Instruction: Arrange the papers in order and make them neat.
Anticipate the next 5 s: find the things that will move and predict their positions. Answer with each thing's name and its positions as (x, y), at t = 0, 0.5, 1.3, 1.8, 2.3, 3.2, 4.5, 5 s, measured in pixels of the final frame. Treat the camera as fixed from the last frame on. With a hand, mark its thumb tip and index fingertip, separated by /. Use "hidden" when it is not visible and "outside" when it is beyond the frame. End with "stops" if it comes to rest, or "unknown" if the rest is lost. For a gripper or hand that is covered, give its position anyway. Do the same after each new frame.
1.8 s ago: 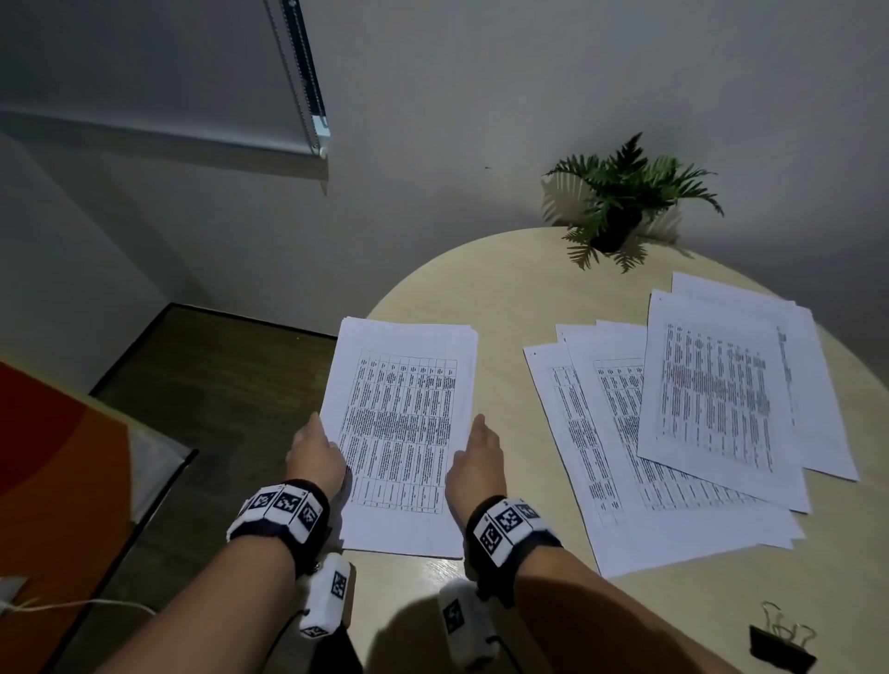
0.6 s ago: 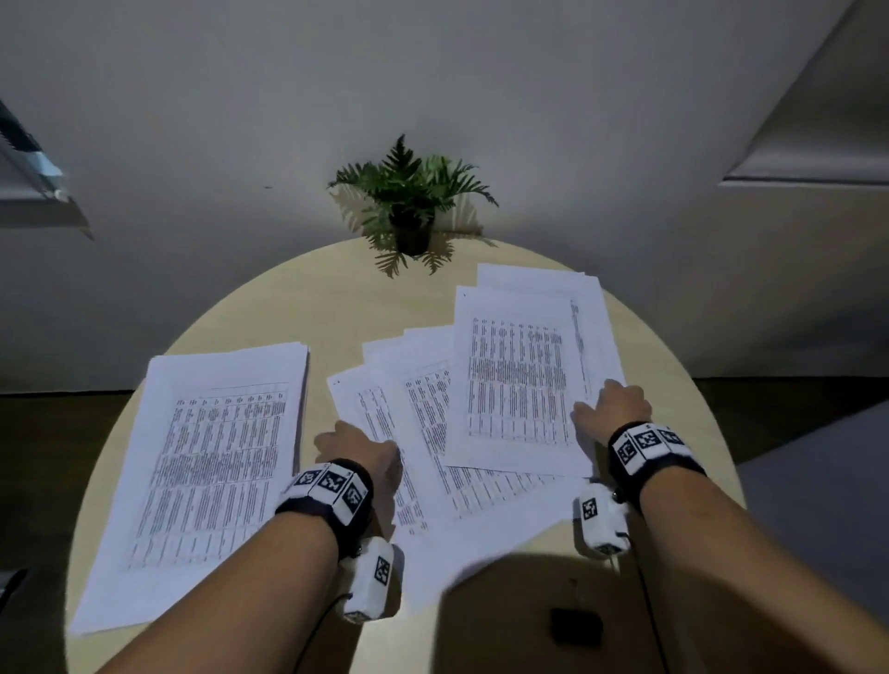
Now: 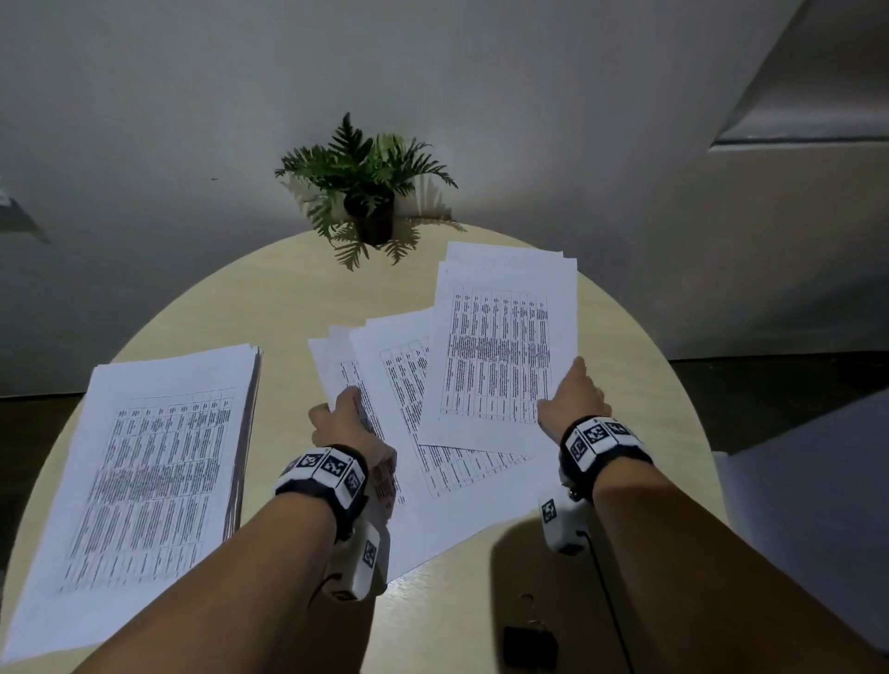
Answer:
bunch of loose printed sheets: (451, 396) (442, 389) (400, 441) (398, 448) (337, 362) (304, 504) (331, 483) (333, 441)
left hand: (390, 451)/(361, 401) (344, 436)/(321, 385) (356, 453)/(336, 425) (345, 432)/(335, 399) (273, 369)/(251, 344) (261, 371)/(197, 315) (229, 327)/(191, 295) (264, 442)/(263, 417)
right hand: (544, 401)/(581, 359) (612, 337)/(604, 325) (529, 440)/(520, 439) (478, 437)/(486, 411) (461, 361)/(459, 335) (458, 358)/(513, 266) (451, 404)/(453, 364) (443, 376)/(445, 362)

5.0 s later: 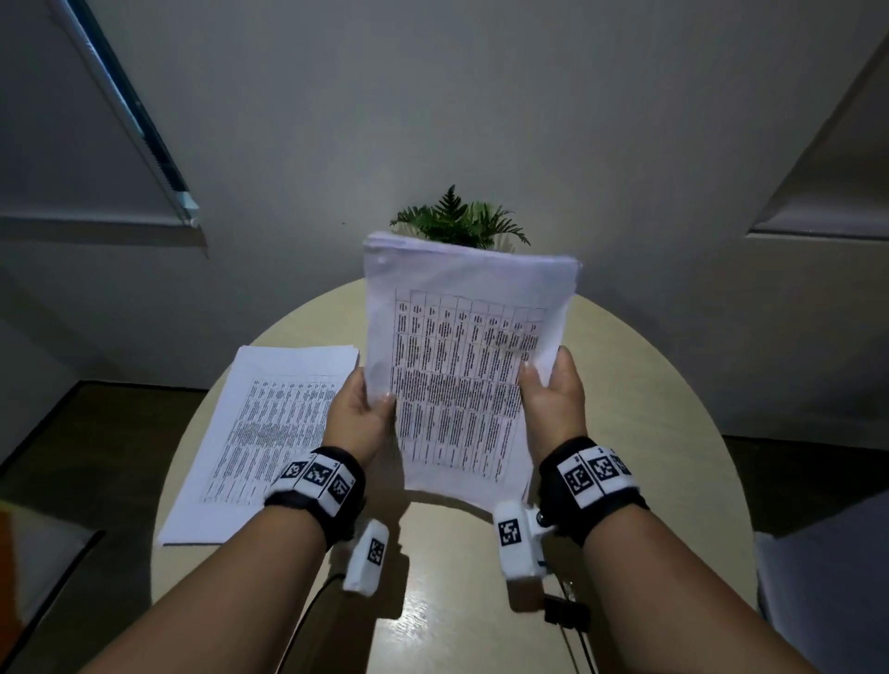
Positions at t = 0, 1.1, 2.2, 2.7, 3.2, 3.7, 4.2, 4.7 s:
stack of printed papers: (264, 438) (264, 442) (329, 398) (335, 403) (324, 408) (319, 407) (337, 406) (340, 400)
bunch of loose printed sheets: (463, 372) (264, 438) hidden hidden hidden hidden hidden hidden
left hand: (389, 393)/(391, 375) (206, 438)/(210, 424) (274, 382)/(260, 346) (277, 384)/(250, 334) (270, 360)/(219, 300) (288, 383)/(273, 338) (286, 403)/(281, 348) (286, 358)/(261, 328)
right hand: (524, 360)/(525, 352) (319, 462)/(338, 435) (384, 394)/(402, 359) (406, 404)/(428, 353) (411, 374)/(432, 306) (391, 366)/(370, 292) (277, 369)/(256, 285) (423, 371)/(435, 341)

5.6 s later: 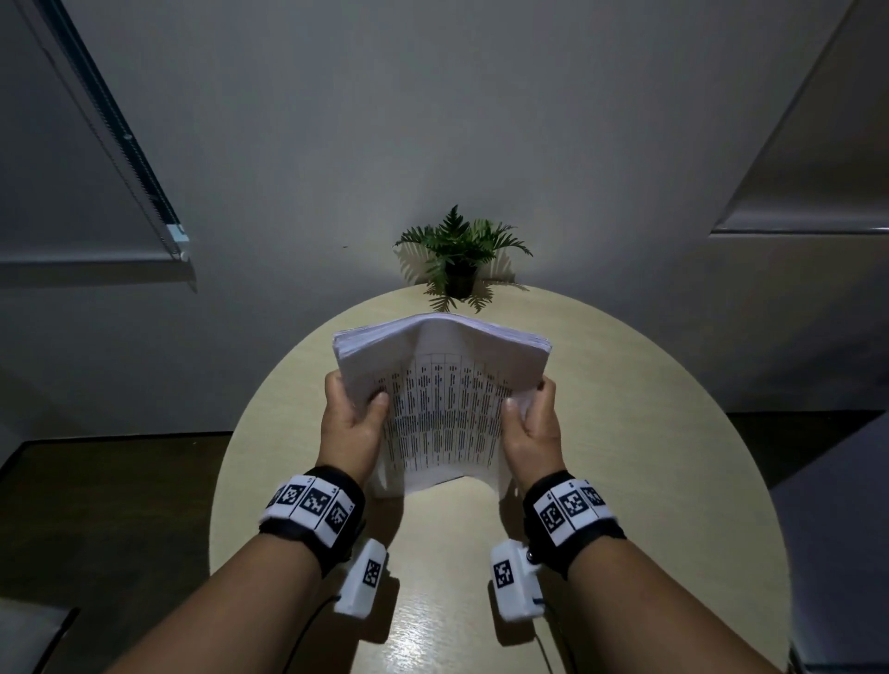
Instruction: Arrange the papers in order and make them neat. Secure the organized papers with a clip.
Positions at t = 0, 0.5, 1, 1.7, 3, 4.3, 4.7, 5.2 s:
stack of printed papers: (442, 407) (444, 408) (445, 565) (459, 592) (458, 587) (452, 571) (448, 561) (448, 544)
black binder clip: hidden hidden (636, 583) (636, 583) (462, 478) (442, 431) (435, 437) (450, 427)
left hand: (384, 390)/(369, 361) (384, 397)/(375, 365) (394, 503)/(378, 494) (422, 456)/(422, 446) (414, 461)/(421, 457) (423, 452)/(424, 450) (424, 442)/(420, 447) (435, 425)/(431, 431)
right hand: (509, 400)/(517, 376) (512, 407)/(516, 401) (510, 522)/(507, 506) (522, 514)/(513, 507) (481, 467)/(477, 471) (447, 414)/(446, 416) (442, 439)/(443, 435) (456, 439)/(449, 403)

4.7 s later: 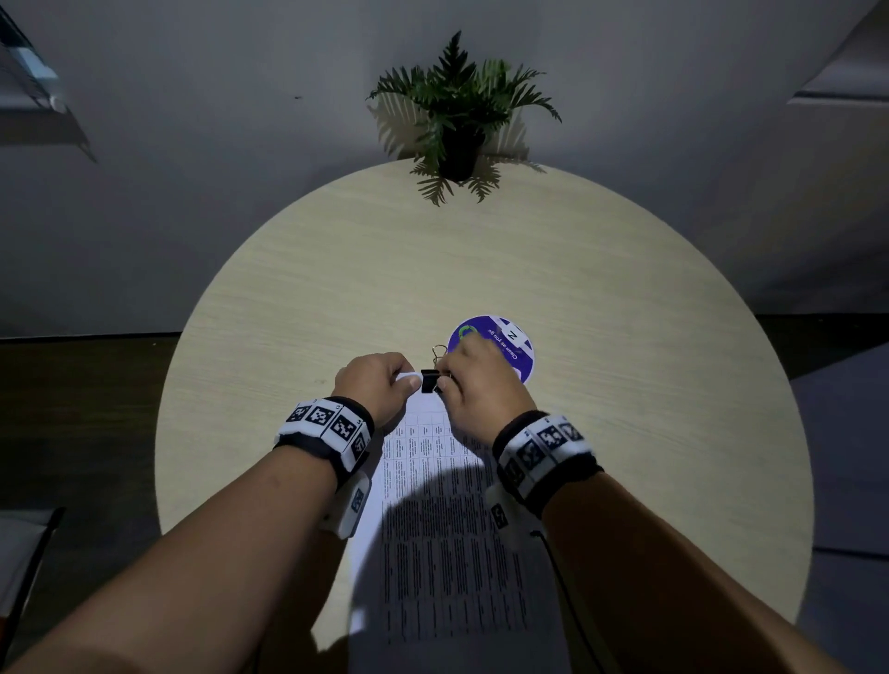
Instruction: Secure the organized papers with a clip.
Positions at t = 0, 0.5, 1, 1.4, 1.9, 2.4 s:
stack of printed papers: (447, 517) (449, 508) (451, 404) (491, 332) (478, 337) (489, 314)
black binder clip: (432, 379) (452, 369) (417, 279) (511, 188) (478, 245) (496, 228)
left hand: (417, 378)/(412, 384) (432, 364)/(427, 371) (383, 278)/(390, 286) (433, 382)/(396, 347) (417, 384)/(407, 368) (429, 375)/(425, 339)
right hand: (441, 378)/(441, 370) (459, 380)/(449, 332) (517, 390)/(510, 360) (565, 341)/(551, 336) (556, 400)/(544, 383) (565, 389)/(552, 346)

